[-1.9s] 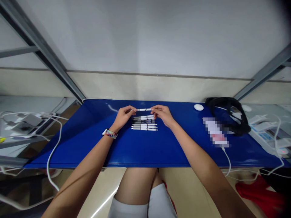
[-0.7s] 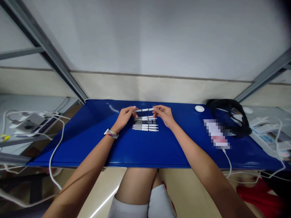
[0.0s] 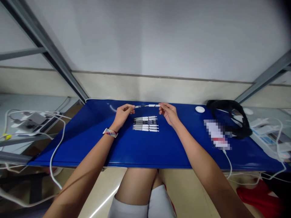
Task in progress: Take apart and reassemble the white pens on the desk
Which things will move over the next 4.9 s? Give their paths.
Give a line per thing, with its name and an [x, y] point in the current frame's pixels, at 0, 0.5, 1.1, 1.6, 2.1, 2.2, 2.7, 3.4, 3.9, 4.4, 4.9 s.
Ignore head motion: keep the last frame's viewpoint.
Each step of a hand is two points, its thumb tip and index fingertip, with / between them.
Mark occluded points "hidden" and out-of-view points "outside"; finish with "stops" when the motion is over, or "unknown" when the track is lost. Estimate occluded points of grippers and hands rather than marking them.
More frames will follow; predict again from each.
white pen with grey grip: [150, 105] [150, 107] [150, 107] [148, 108] [152, 106] [153, 107] [154, 106] [145, 111] [144, 111] [146, 110] [148, 109]
left hand: [135, 106]/[135, 110] [135, 108]/[135, 108] [137, 109]/[135, 107] [137, 110]/[135, 107] [135, 108]/[135, 107] [135, 108]/[135, 107] [135, 108]/[134, 107] [141, 113]/[140, 106] [140, 113]/[139, 104] [140, 112]/[139, 108] [141, 111]/[140, 110]
right hand: [161, 105]/[159, 105] [160, 106]/[159, 106] [160, 106]/[159, 106] [158, 108]/[157, 107] [162, 105]/[161, 105] [163, 105]/[162, 105] [164, 105]/[164, 105] [153, 110]/[152, 110] [153, 110]/[152, 110] [156, 107]/[152, 107] [159, 103]/[155, 106]

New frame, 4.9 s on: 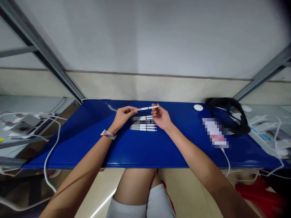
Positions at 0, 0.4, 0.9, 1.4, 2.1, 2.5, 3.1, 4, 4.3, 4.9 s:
white pen with grey grip: [145, 108] [145, 108] [145, 109] [143, 112] [143, 116] [142, 116] [142, 119] stops
white pen with grey grip: [144, 130] [144, 130] [144, 130] [144, 130] [144, 130] [144, 130] [144, 130] [142, 139] [145, 120] [145, 111]
left hand: [138, 111]/[137, 109] [138, 112]/[138, 110] [139, 112]/[138, 110] [136, 112]/[138, 112] [134, 111]/[137, 109] [136, 111]/[140, 110] [135, 112]/[140, 112] [132, 114]/[135, 114] [136, 110]/[142, 113] [139, 113]/[139, 112]
right hand: [156, 102]/[152, 105] [157, 103]/[153, 105] [158, 103]/[154, 106] [152, 112]/[149, 112] [152, 112]/[150, 109] [149, 114]/[147, 111] [148, 115]/[146, 112] [145, 142]/[140, 137] [147, 123]/[145, 123] [149, 111]/[148, 110]

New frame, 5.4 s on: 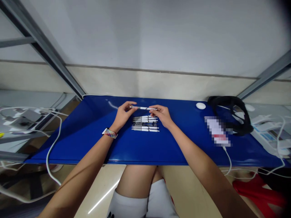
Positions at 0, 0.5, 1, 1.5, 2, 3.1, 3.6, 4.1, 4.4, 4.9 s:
left hand: [137, 107]/[137, 108] [137, 107]/[138, 107] [135, 105]/[134, 105] [134, 105]/[133, 104] [138, 108]/[137, 107] [139, 110]/[137, 106] [138, 109]/[137, 110] [139, 109]/[138, 108] [138, 109]/[138, 106] [139, 109]/[139, 105]
right hand: [150, 109]/[149, 108] [151, 107]/[152, 106] [154, 106]/[154, 104] [159, 104]/[159, 104] [152, 107]/[152, 106] [151, 107]/[151, 106] [152, 106]/[152, 106] [152, 106]/[152, 105] [156, 103]/[152, 103] [159, 101]/[155, 99]

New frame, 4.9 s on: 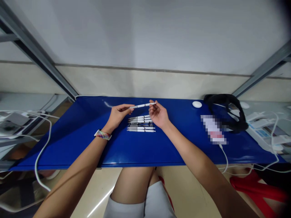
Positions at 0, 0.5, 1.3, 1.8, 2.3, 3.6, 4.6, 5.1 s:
white pen with grey grip: [142, 105] [142, 106] [141, 105] [140, 106] [142, 114] stops
white pen with grey grip: [141, 130] [141, 130] [141, 130] [141, 130] [141, 130] [137, 133] [141, 111] [141, 109]
left hand: [134, 109]/[134, 106] [134, 110]/[135, 106] [134, 109]/[134, 106] [133, 110]/[133, 107] [135, 115]/[136, 116] [133, 111]/[135, 112] stops
right hand: [155, 101]/[151, 99] [154, 99]/[151, 101] [154, 100]/[150, 101] [149, 106]/[148, 104] [150, 112]/[147, 114] [139, 133]/[138, 135] [146, 111]/[146, 109] [147, 108]/[148, 105]

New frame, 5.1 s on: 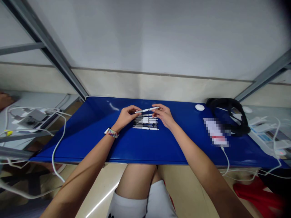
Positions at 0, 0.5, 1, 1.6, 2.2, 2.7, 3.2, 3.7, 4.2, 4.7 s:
white pen with grey grip: [146, 110] [144, 110] [145, 109] [145, 109] [145, 109] [145, 109] [150, 106] [151, 106] [152, 106] [145, 110]
left hand: [142, 114]/[141, 111] [139, 110]/[139, 111] [140, 111]/[139, 110] [138, 108]/[139, 110] [138, 109]/[137, 116] [135, 106]/[131, 119] [135, 108]/[136, 107] [133, 107]/[134, 109] [134, 108]/[135, 108] [137, 108]/[136, 116]
right hand: [152, 110]/[153, 107] [152, 109]/[153, 109] [155, 108]/[154, 108] [154, 108]/[154, 107] [154, 108]/[154, 107] [154, 110]/[155, 108] [161, 107]/[160, 105] [163, 106]/[162, 105] [163, 107]/[162, 105] [152, 111]/[152, 109]

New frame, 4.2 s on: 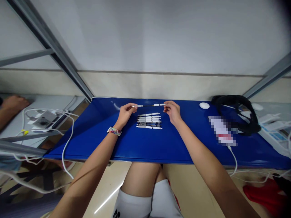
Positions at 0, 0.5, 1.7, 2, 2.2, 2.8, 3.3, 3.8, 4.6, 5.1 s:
white pen with grey grip: [155, 105] [148, 109] [148, 109] [149, 109] [149, 109] [148, 108] [150, 107] stops
left hand: [137, 107]/[138, 107] [140, 107]/[139, 115] [143, 111]/[142, 104] [143, 112]/[141, 111] [143, 110]/[142, 110] stops
right hand: [166, 105]/[165, 104] [155, 110]/[155, 108] [156, 109]/[156, 107] [157, 109]/[156, 107] [157, 108]/[157, 106] [157, 106]/[155, 106] [162, 102]/[155, 103] [162, 102]/[155, 103] [162, 101]/[156, 102] [164, 100]/[156, 102]

